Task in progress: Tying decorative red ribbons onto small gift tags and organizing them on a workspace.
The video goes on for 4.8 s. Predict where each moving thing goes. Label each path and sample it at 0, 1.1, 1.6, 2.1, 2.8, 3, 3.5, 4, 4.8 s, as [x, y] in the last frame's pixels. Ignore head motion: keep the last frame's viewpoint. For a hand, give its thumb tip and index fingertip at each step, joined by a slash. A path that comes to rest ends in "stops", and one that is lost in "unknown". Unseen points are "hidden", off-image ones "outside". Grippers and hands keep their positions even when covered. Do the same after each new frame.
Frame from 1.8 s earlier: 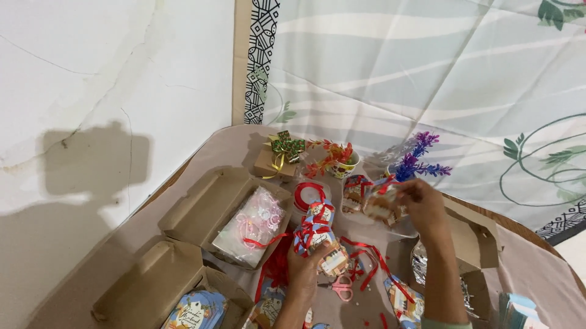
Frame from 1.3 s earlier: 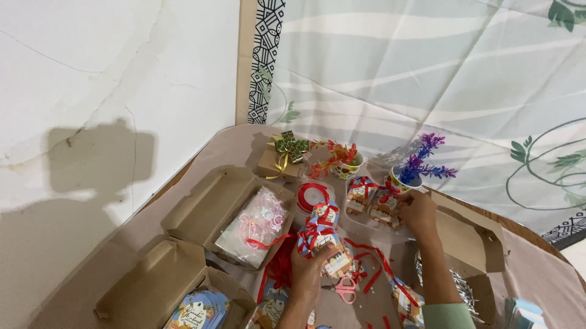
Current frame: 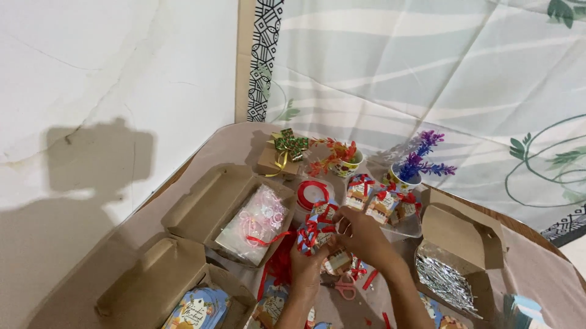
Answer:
gift tag with red bow: hidden [342, 236] [372, 197] [362, 193] [357, 188] stops
gift tag with red bow: hidden hidden hidden hidden hidden [331, 225] [367, 206] [382, 206] [380, 201]
left hand: [334, 243]/[323, 228] [325, 244]/[318, 231] [322, 240]/[314, 230] [323, 240]/[314, 229] stops
right hand: [336, 239]/[336, 226] [350, 226]/[350, 223] [393, 198]/[390, 190] [377, 197]/[376, 194] [342, 226]/[342, 211] [338, 228]/[342, 213] [384, 207]/[380, 200] [399, 208]/[402, 202] [374, 204]/[395, 202]

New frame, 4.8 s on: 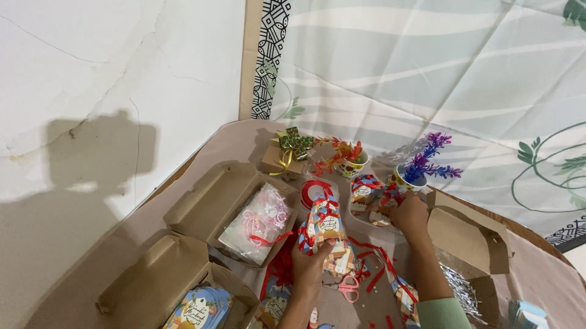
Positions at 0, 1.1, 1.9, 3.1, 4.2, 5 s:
gift tag with red bow: hidden hidden [337, 233] [404, 216] [391, 211] [384, 206]
right hand: [379, 209]/[400, 207] [390, 205]/[408, 196] [347, 227]/[347, 208] [420, 223]/[424, 223] [401, 205]/[411, 205] [383, 217]/[402, 207]

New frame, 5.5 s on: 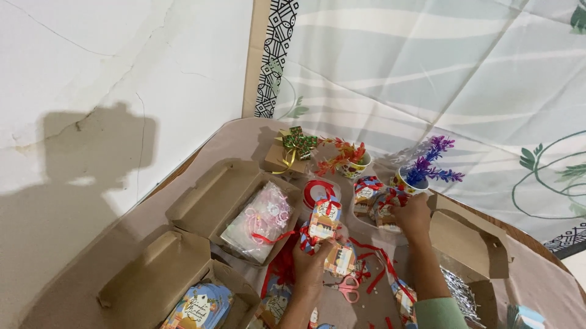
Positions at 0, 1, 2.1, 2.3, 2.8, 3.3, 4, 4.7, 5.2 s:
bunch of gift tags with red ribbons: [326, 235] [327, 235] [325, 236] [327, 238] [326, 238] [326, 237] [327, 238] [323, 237] [333, 254]
gift tag with red bow: [387, 209] [394, 205] [401, 214] [404, 214] [409, 221] [409, 217] [409, 218] [412, 218] hidden
gift tag with red bow: hidden hidden hidden hidden hidden hidden hidden [328, 217] [370, 205]
right hand: [392, 209]/[413, 200] [401, 207]/[416, 190] [410, 204]/[412, 204] [422, 208]/[421, 203] [428, 222]/[427, 222] [424, 223]/[422, 227] [424, 223]/[429, 220] [338, 241]/[342, 229] [388, 216]/[385, 210]

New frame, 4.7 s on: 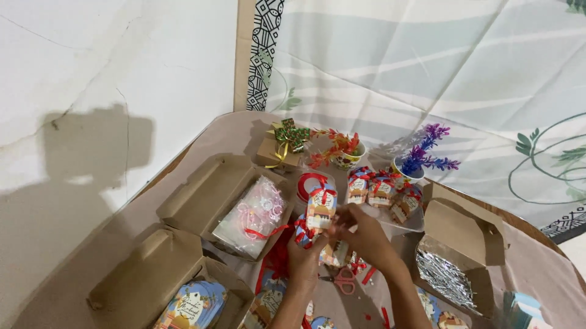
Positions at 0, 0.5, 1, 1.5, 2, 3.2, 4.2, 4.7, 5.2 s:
bunch of gift tags with red ribbons: [317, 227] [326, 243] [330, 239] [332, 241] [332, 241] [331, 241] [332, 240] [322, 234] [322, 238]
gift tag with red bow: [321, 207] [363, 193] [363, 194] [363, 194] [362, 194] [359, 193] [355, 189] stops
gift tag with red bow: hidden hidden hidden hidden hidden hidden hidden [354, 241] [386, 199]
right hand: [331, 230]/[335, 218] [381, 203]/[378, 198] [376, 203]/[375, 204] [378, 199]/[376, 202] [378, 200]/[378, 205] [367, 203]/[363, 204] [360, 213]/[357, 206] [364, 225]/[360, 225] [404, 197]/[401, 194]

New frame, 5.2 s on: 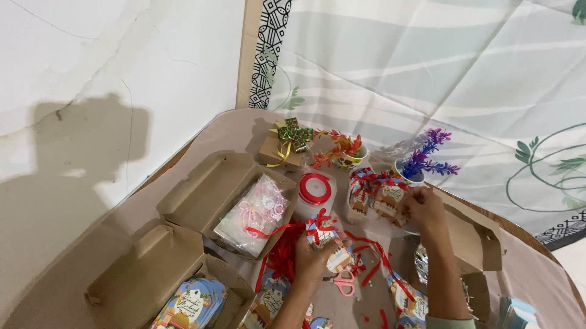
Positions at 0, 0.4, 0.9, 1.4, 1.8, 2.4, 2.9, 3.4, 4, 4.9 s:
gift tag with red bow: hidden hidden hidden hidden hidden hidden [346, 245] [373, 222] [410, 212] [409, 211]
left hand: [339, 243]/[331, 225] [341, 243]/[336, 230] [340, 244]/[333, 227] [340, 245]/[337, 230] [334, 251]/[334, 224] [344, 250]/[340, 226] [348, 254]/[341, 231] [340, 250]/[331, 223] [338, 246]/[329, 221] [338, 243]/[329, 221]
right hand: [408, 201]/[405, 197] [399, 204]/[399, 203] [406, 208]/[407, 199] [399, 209]/[402, 196] [397, 203]/[407, 189] [353, 227]/[348, 213] [357, 232]/[352, 230] [396, 216]/[391, 213] [437, 214]/[439, 220] [432, 214]/[442, 208]

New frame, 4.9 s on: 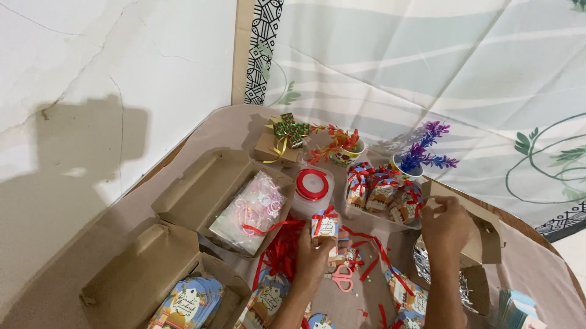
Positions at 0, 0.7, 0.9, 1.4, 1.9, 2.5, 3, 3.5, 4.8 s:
gift tag with red bow: [325, 231] [334, 233] [370, 212] [386, 200] [385, 199] [383, 197] stops
left hand: [334, 241]/[325, 219] [342, 247]/[334, 220] [340, 242]/[329, 218] [339, 242]/[332, 220] [339, 243]/[332, 221] [340, 241]/[333, 220] [327, 231]/[320, 214] [333, 225]/[327, 211] [333, 235]/[333, 224]
right hand: [428, 209]/[438, 204] [353, 228]/[346, 220] [393, 209]/[393, 190] [407, 207]/[407, 194] [409, 206]/[407, 190] [413, 201]/[411, 186] [359, 253]/[357, 239] [364, 249]/[362, 245] [451, 280]/[447, 274]

